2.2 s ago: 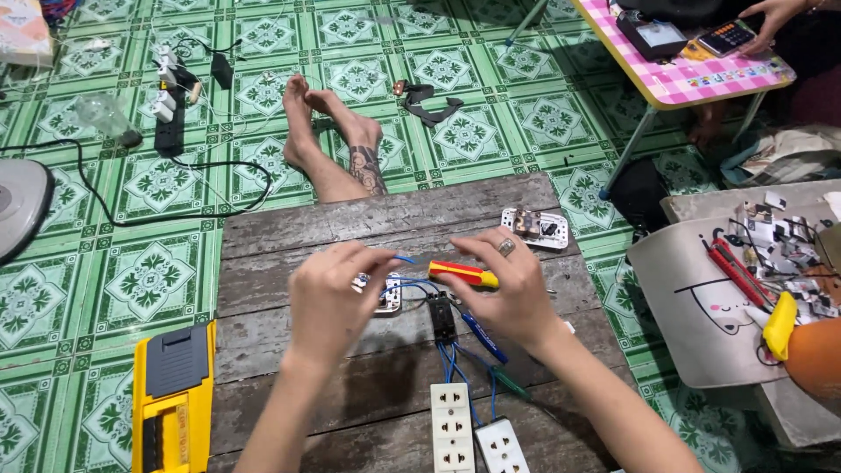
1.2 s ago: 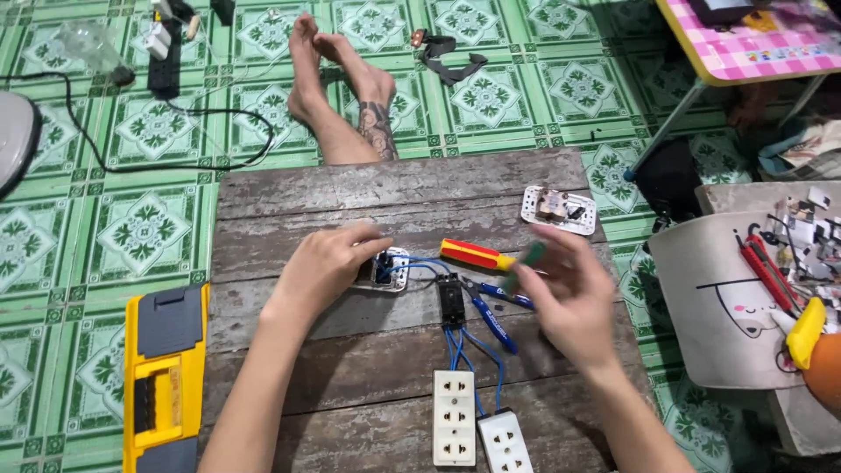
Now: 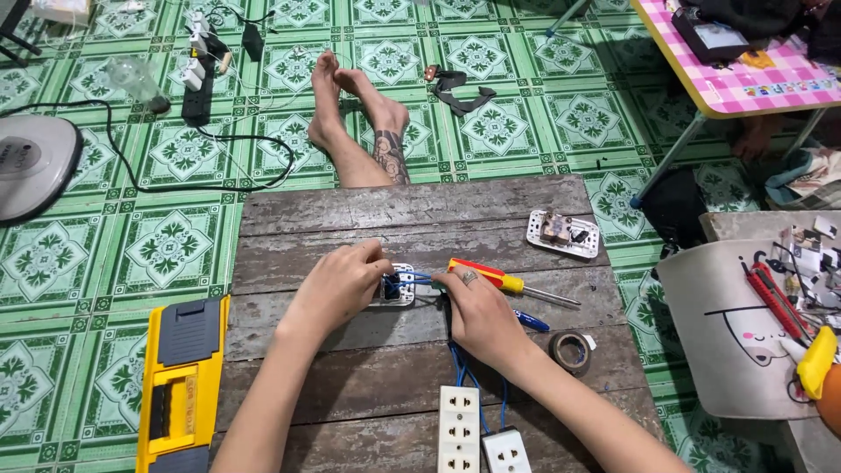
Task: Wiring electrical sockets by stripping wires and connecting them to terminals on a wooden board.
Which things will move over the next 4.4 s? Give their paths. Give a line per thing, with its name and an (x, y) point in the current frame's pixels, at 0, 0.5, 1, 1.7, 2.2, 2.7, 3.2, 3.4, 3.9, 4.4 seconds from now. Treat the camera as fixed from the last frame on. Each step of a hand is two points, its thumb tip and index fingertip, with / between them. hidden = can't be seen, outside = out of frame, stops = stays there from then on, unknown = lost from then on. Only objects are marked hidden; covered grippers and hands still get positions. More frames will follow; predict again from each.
short blue wire: hidden hidden (377, 242) (389, 271) (379, 278) stops
left hand: (375, 271)/(379, 277) (370, 261)/(375, 266) (369, 250)/(374, 249) (382, 269)/(386, 268) (379, 267)/(383, 265) (380, 265)/(386, 263) (378, 262)/(384, 261) (377, 264)/(383, 264) (376, 266)/(379, 269) (376, 271)/(378, 272)
right hand: (453, 292)/(435, 283) (445, 289)/(436, 280) (443, 289)/(436, 283) (442, 293)/(435, 286) (437, 291)/(430, 272) (435, 293)/(422, 263) (438, 288)/(425, 264) (437, 291)/(427, 263) stops

